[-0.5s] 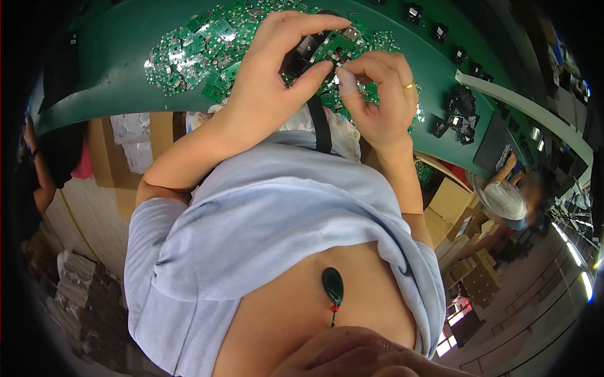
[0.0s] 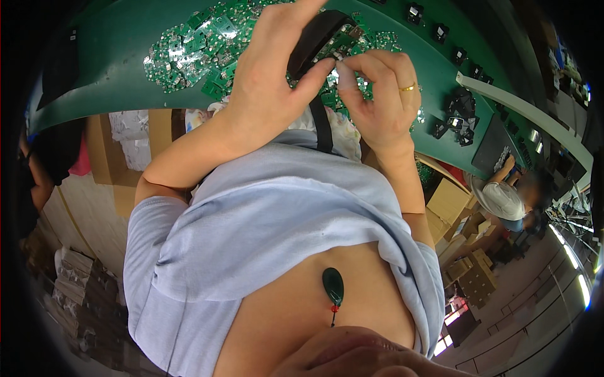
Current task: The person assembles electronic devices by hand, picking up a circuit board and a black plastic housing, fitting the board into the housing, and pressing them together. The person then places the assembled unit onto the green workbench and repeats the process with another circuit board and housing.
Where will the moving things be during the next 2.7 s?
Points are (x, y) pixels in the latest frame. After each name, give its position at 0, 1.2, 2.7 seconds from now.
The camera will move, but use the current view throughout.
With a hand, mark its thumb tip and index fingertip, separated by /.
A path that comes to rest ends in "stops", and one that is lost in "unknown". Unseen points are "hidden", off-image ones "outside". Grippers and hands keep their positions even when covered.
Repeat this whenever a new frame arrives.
black plastic housing: (314, 41) (308, 39) (292, 34)
green circuit board: (338, 48) (340, 49) (293, 29)
left hand: (330, 64)/outside (320, 45)/(319, 6) (285, 31)/(284, 13)
right hand: (344, 64)/(354, 60) (347, 63)/(374, 45) (288, 47)/(308, 19)

